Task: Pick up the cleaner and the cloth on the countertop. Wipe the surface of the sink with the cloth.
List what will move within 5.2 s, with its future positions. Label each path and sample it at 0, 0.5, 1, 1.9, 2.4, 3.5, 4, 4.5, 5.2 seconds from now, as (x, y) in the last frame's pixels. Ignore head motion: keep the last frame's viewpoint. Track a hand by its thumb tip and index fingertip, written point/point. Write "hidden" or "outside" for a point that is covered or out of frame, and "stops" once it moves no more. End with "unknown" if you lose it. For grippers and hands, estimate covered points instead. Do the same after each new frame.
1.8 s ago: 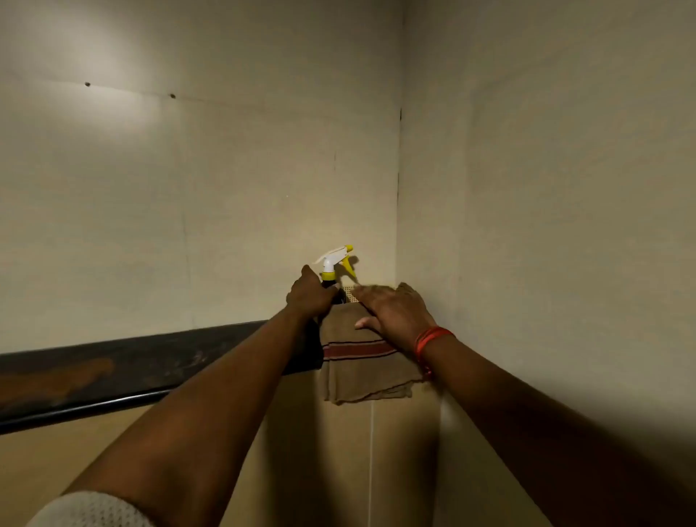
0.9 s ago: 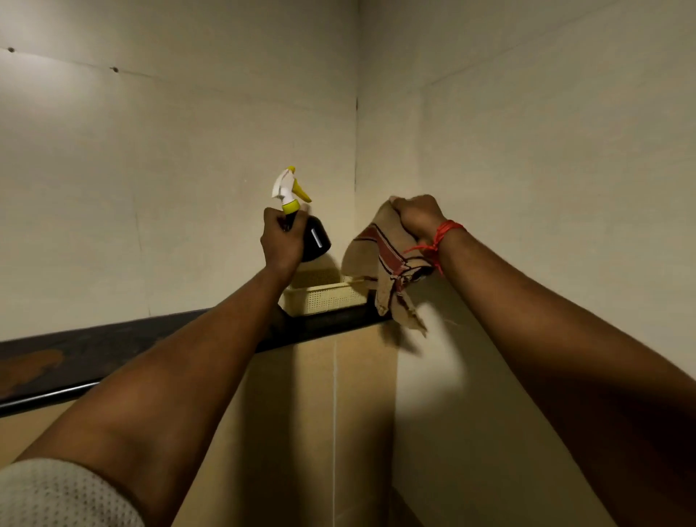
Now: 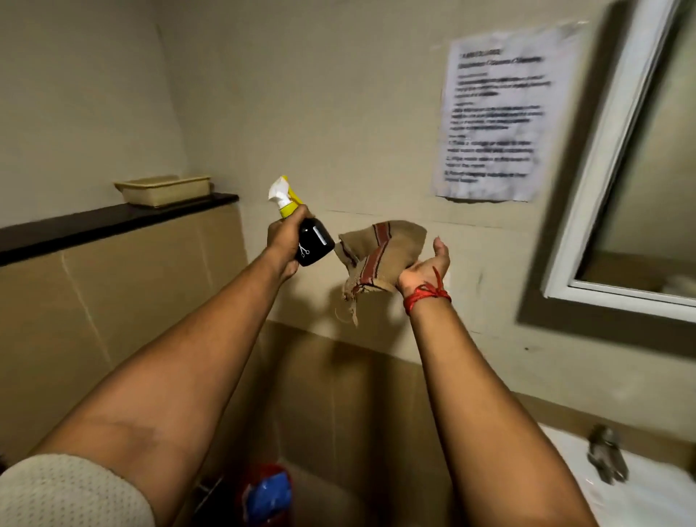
black spray bottle with white and yellow trigger: (301, 225) (488, 333) (552, 480) (492, 457) (474, 448) (512, 454) (485, 465) (448, 454) (454, 460)
brown cloth with red stripe: (378, 255) (579, 369) (666, 470) (600, 439) (548, 450) (641, 504) (626, 450) (562, 454) (543, 450)
left hand: (314, 217)/(312, 224) (512, 328)/(506, 332) (573, 477)/(562, 477) (513, 463)/(509, 455) (494, 452)/(486, 446) (532, 456)/(530, 450) (501, 473)/(502, 465) (468, 463)/(458, 454) (470, 465)/(469, 456)
right hand: (427, 234)/(406, 236) (644, 360)/(605, 349) outside/(671, 439) (562, 423)/(586, 420) (518, 445)/(516, 434) (659, 509)/(647, 490) (643, 446)/(637, 433) (542, 448)/(553, 432) (520, 435)/(533, 421)

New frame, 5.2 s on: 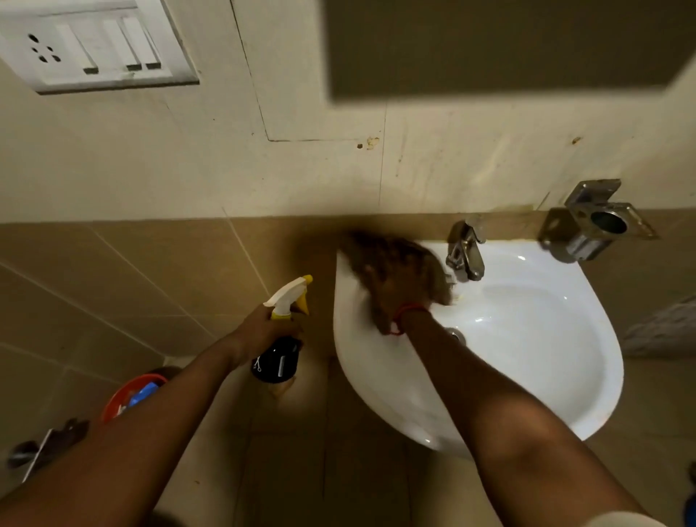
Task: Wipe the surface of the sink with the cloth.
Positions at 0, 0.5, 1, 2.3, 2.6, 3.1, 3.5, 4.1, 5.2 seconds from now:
black spray bottle with white and yellow trigger: (281, 334) (270, 404) (255, 413) (268, 370) (262, 323) (253, 324) (261, 338) (350, 439) (372, 330)
brown cloth with red stripe: (397, 272) (379, 271) (372, 284) (396, 390) (357, 295) (387, 272) (383, 370) outside (387, 401)
left hand: (301, 333)/(303, 319) (290, 421)/(293, 396) (282, 422)/(278, 408) (293, 375)/(297, 354) (276, 329)/(279, 318) (272, 333)/(271, 321) (281, 353)/(286, 338) (375, 474)/(374, 452) (392, 342)/(401, 335)
right hand: (370, 265)/(385, 242) (343, 282)/(357, 268) (326, 293)/(379, 279) (362, 401)/(372, 390) (320, 281)/(355, 272) (351, 264)/(389, 250) (364, 373)/(374, 351) outside (366, 414)/(388, 381)

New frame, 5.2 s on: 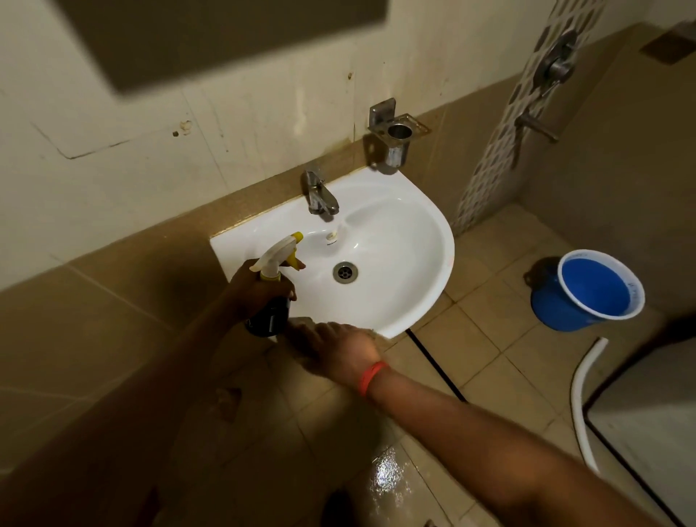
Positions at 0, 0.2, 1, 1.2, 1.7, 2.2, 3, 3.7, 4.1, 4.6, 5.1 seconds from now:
black spray bottle with white and yellow trigger: (272, 288) (279, 285) (348, 274) (355, 272) (337, 264) (380, 260) (383, 215) (354, 262) (357, 290) (348, 270) (323, 269)
brown cloth with red stripe: (315, 339) (310, 345) (368, 327) (405, 315) (449, 307) (423, 299) (435, 219) (409, 206) (446, 262) (417, 199) (337, 229)
left hand: (292, 289)/(296, 279) (292, 287)/(301, 273) (373, 280)/(373, 268) (378, 278)/(383, 265) (364, 274)/(371, 259) (390, 269)/(399, 264) (399, 216)/(399, 202) (369, 261)/(366, 244) (379, 284)/(369, 268) (362, 261)/(359, 253) (333, 256)/(323, 238)
right hand: (304, 358)/(308, 325) (274, 333)/(289, 316) (347, 348)/(343, 330) (404, 333)/(391, 303) (478, 297)/(450, 301) (404, 285)/(446, 292) (415, 218)/(432, 213) (404, 217)/(418, 195) (430, 264)/(436, 260) (403, 211)/(419, 184) (339, 251)/(327, 228)

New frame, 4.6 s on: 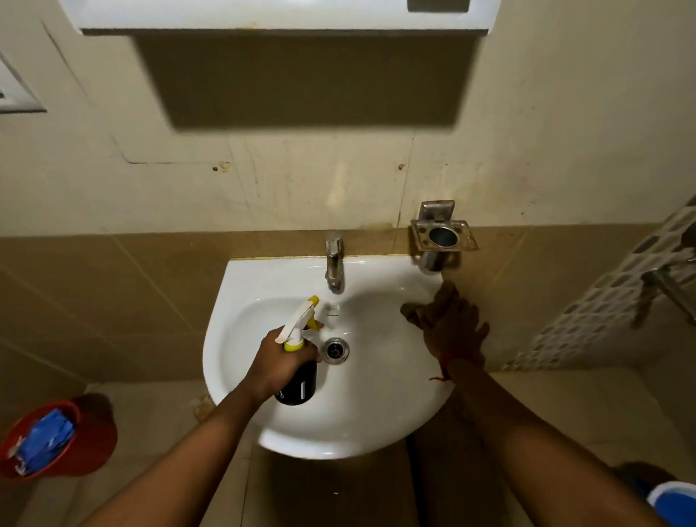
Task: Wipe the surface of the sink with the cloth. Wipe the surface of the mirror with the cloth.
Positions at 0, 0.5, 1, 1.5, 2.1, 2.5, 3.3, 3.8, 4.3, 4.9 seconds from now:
black spray bottle with white and yellow trigger: (296, 355) (260, 343) (212, 404) (199, 431) (164, 435) outside hidden hidden outside outside
brown cloth with red stripe: (440, 313) (338, 304) (325, 319) (275, 388) (295, 419) (208, 342) hidden hidden (163, 54) hidden
left hand: (316, 354)/(320, 343) (280, 333)/(283, 310) (237, 400)/(244, 370) (244, 421)/(251, 388) (192, 423)/(210, 373) outside unknown
right hand: (416, 318)/(452, 297) (326, 326)/(330, 298) (315, 330)/(315, 302) (305, 397)/(312, 392) (280, 430)/(293, 430) (237, 287)/(220, 290) unknown

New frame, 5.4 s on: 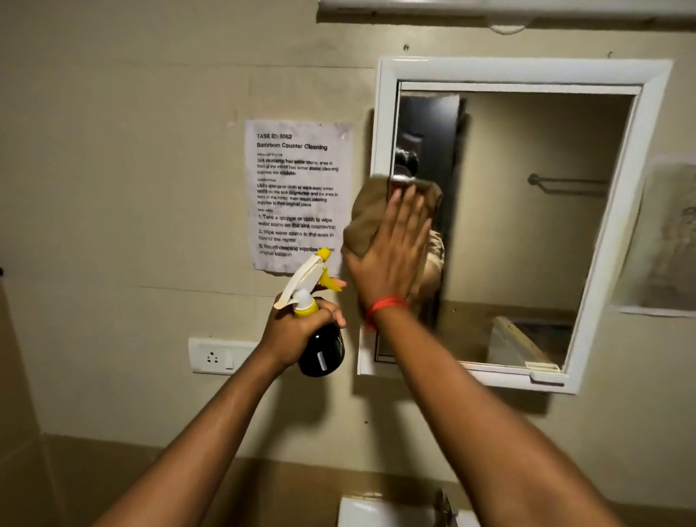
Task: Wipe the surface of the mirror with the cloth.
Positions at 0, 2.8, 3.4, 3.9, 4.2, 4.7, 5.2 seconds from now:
black spray bottle with white and yellow trigger: (314, 318) (553, 385) (550, 343) (541, 317) (522, 327) (523, 372) (523, 380)
brown cloth with red stripe: (386, 223) (611, 373) (590, 316) (625, 114) (615, 130) (577, 331) (583, 388)
left hand: (330, 313)/(341, 291) (563, 381)/(577, 373) (574, 340)/(563, 343) (554, 317)/(556, 318) (537, 326)/(541, 327) (536, 369)/(542, 375) (540, 378)/(540, 377)
right hand: (345, 239)/(402, 201) (630, 356)/(611, 363) (597, 287)/(606, 286) (662, 61)/(676, 66) (647, 88)/(666, 81) (598, 313)/(582, 305) (578, 380)/(597, 365)

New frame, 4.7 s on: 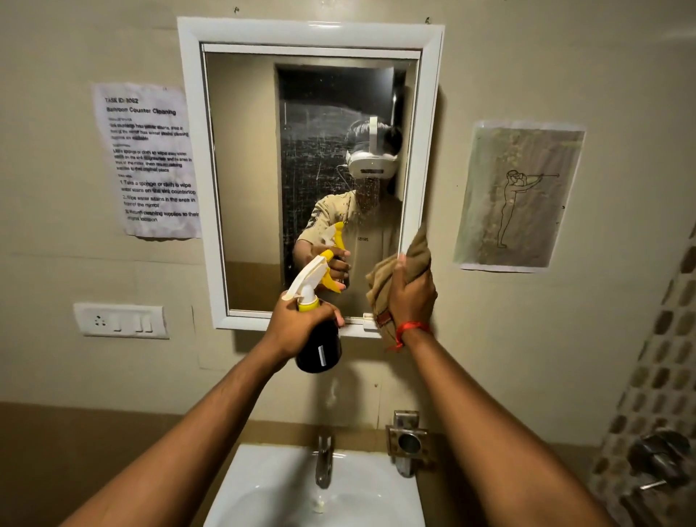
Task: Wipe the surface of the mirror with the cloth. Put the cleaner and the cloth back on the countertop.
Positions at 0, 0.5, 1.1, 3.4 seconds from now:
black spray bottle with white and yellow trigger: (315, 315) (315, 322) (296, 322) outside
brown cloth with red stripe: (396, 283) (396, 332) (378, 318) hidden
left hand: (327, 313)/(332, 318) (330, 320)/(333, 320) (312, 320)/(315, 321) outside
right hand: (401, 265)/(411, 261) (389, 325)/(415, 313) (374, 323)/(384, 303) unknown

